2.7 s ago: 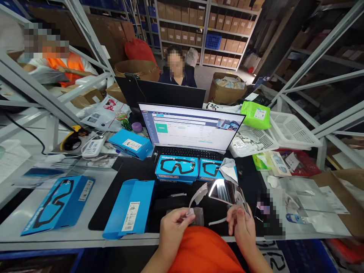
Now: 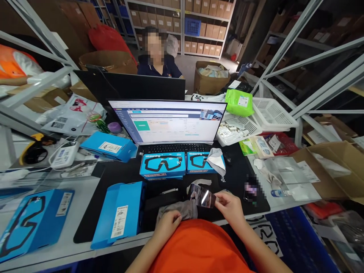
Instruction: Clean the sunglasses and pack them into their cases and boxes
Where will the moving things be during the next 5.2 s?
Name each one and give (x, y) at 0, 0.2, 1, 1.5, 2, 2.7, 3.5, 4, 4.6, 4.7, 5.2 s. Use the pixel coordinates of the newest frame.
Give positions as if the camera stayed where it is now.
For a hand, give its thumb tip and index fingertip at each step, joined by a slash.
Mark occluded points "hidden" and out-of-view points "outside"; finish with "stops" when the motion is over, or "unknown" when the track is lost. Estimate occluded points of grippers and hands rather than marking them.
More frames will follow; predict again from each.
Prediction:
clear-framed sunglasses with dark lens: (201, 196) (205, 199) (212, 204) (203, 212) (197, 216) (192, 213) (183, 215) hidden hidden hidden hidden
grey drawstring pouch: (180, 210) (174, 212) (178, 210) (180, 213) (178, 219) (176, 223) (175, 233) (168, 239) (177, 218) stops
left hand: (181, 216)/(182, 222) (194, 214)/(190, 216) (189, 214)/(192, 215) (183, 215)/(185, 219) (185, 217)/(185, 224) (183, 227)/(184, 231) (176, 225)/(176, 233) (179, 235)/(178, 242) (177, 231)/(175, 230) (178, 230)/(176, 227) (171, 224)/(169, 241)
right hand: (215, 199)/(211, 198) (219, 200)/(215, 199) (222, 203)/(223, 205) (211, 208)/(211, 211) (206, 211)/(200, 213) (197, 211)/(195, 217) (188, 218)/(188, 222) (184, 236)/(183, 235) (177, 219)/(177, 218) (177, 218)/(176, 218) (181, 218)/(184, 221)

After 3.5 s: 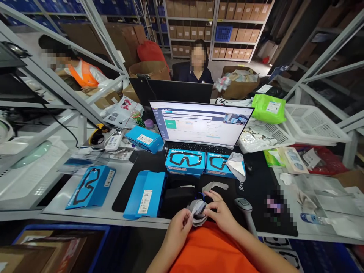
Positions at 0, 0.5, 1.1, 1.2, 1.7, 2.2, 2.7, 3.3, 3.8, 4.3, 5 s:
grey drawstring pouch: (195, 214) (189, 216) (196, 205) (196, 206) (195, 205) (202, 206) (211, 213) (212, 214) (190, 204) (166, 208) (171, 206)
black glasses case: (179, 195) (179, 195) (179, 195) (179, 195) (179, 195) (179, 195) (179, 195) (184, 197) (187, 210) (184, 211) (188, 208)
left hand: (192, 215)/(191, 222) (194, 224)/(193, 230) (192, 221)/(189, 220) (193, 220)/(191, 218) (187, 213)/(184, 228) (186, 217)/(182, 228) (200, 212)/(198, 224) (175, 200)/(178, 188) (177, 218)/(182, 222) (182, 221)/(187, 218) (180, 217)/(185, 217)
right hand: (203, 212)/(202, 216) (198, 227)/(197, 226) (193, 210)/(193, 210) (193, 209)/(192, 209) (196, 211)/(199, 215) (221, 210)/(220, 208) (214, 200)/(211, 204) (224, 220)/(218, 207) (209, 208)/(204, 189) (186, 213)/(180, 200) (186, 217)/(180, 204)

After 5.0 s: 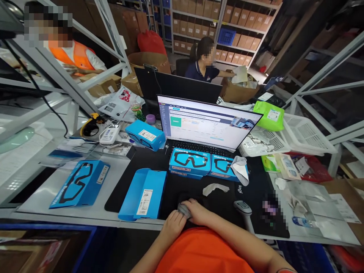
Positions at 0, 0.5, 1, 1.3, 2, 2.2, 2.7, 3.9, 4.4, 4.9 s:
grey drawstring pouch: (184, 209) (197, 204) (210, 200) (210, 200) (210, 200) (210, 200) (210, 200) (210, 200) (210, 200) hidden
black glasses case: (189, 210) (193, 212) (196, 210) (197, 208) hidden hidden hidden (199, 208) (199, 208) hidden
yellow spare lens: hidden hidden hidden (213, 187) (205, 205) (202, 206) (206, 211) (223, 194) (224, 195) (215, 202)
translucent lens sleeve: (215, 187) (215, 187) (215, 187) (213, 187) (204, 205) (201, 205) (203, 212) (194, 191) (186, 187) (186, 187)
left hand: (181, 219)/(186, 219) (174, 225)/(184, 214) (175, 222)/(184, 216) (182, 219)/(188, 208) (201, 209)/(201, 205) (197, 209)/(199, 202) (200, 211)/(202, 204) (179, 184)/(179, 185) (192, 197)/(188, 178) (206, 202)/(210, 194)
right hand: (189, 219)/(182, 206) (210, 225)/(204, 212) (212, 200)/(206, 195) (223, 188)/(219, 186) (226, 213)/(222, 202) (230, 207)/(223, 205) (215, 220)/(211, 203) (237, 207)/(237, 192) (237, 207)/(237, 191) (231, 201)/(228, 187)

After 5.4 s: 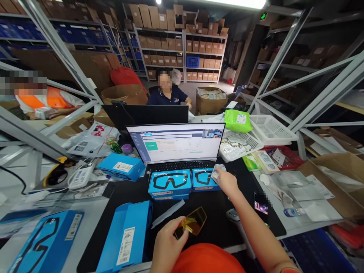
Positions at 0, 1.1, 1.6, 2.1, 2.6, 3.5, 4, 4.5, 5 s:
yellow spare lens: (192, 222) (188, 210) (188, 210) (187, 209) (189, 217) hidden hidden (196, 225) (190, 209)
light grey cleaning cloth: (218, 173) (192, 220) (194, 218) (196, 218) (201, 229) (196, 246) (202, 256) (213, 225) (198, 215)
left hand: (184, 228)/(185, 217) (182, 221)/(181, 211) (182, 222)/(182, 209) (183, 219)/(182, 209) (182, 225)/(186, 213) (188, 234)/(192, 235) (189, 238)/(197, 236) (185, 227)/(191, 217) (187, 218)/(186, 205)
right hand: (218, 176)/(216, 170) (191, 225)/(205, 225) (195, 207)/(206, 210) (197, 202)/(207, 207) (197, 204)/(200, 206) (203, 237)/(206, 234) (209, 239)/(210, 239) (209, 216)/(219, 209) (198, 202)/(211, 208)

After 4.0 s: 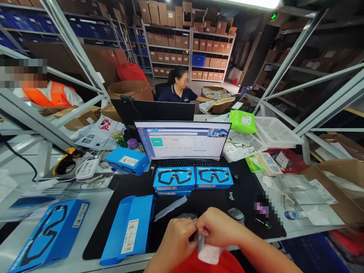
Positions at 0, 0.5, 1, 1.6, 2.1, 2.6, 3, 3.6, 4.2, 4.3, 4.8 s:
yellow spare lens: hidden (202, 220) (196, 204) (195, 220) (192, 225) (197, 194) (196, 197) (203, 199) (198, 195) (199, 197) (201, 199)
light grey cleaning cloth: (207, 249) (218, 221) (203, 211) (209, 222) (208, 236) (198, 205) (204, 203) (215, 216) (202, 213) (203, 213) (206, 232)
left hand: (194, 231)/(202, 231) (191, 221)/(197, 212) (193, 212)/(192, 200) (188, 217)/(193, 208) (184, 222)/(193, 217) (188, 201)/(188, 193) (189, 205)/(192, 197) (180, 210)/(186, 196) (191, 219)/(197, 205) (190, 218)/(199, 205) (190, 222)/(200, 208)
right hand: (213, 234)/(215, 234) (215, 212)/(224, 206) (204, 198)/(217, 204) (205, 210)/(218, 210) (199, 237)/(214, 222) (199, 200)/(210, 210) (208, 185)/(219, 193) (204, 202)/(219, 207) (202, 216)/(213, 223) (202, 214)/(214, 224) (201, 215)/(217, 226)

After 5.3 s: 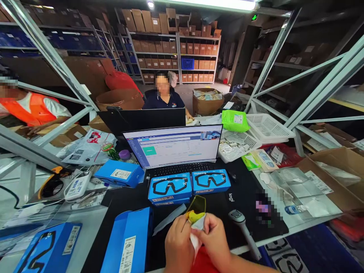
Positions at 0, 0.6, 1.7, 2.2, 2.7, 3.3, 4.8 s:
yellow spare lens: (196, 209) (192, 205) hidden (180, 216) (193, 230) (213, 217) (200, 229)
translucent lens sleeve: (169, 218) (169, 218) (169, 218) (169, 218) (169, 218) (177, 211) (178, 229)
light grey cleaning cloth: (197, 234) (193, 229) (202, 255) (221, 213) (215, 203) stops
left hand: (190, 226)/(194, 223) (190, 224)/(194, 222) (190, 244)/(198, 241) (172, 233)/(176, 233) (181, 243)/(190, 239) (171, 220)/(175, 210) (175, 236)/(184, 224)
right hand: (193, 225)/(210, 230) (189, 217)/(206, 224) (199, 244)/(205, 238) (215, 212)/(224, 209) (206, 232)/(188, 214) (228, 234)/(220, 210) (213, 246)/(205, 223)

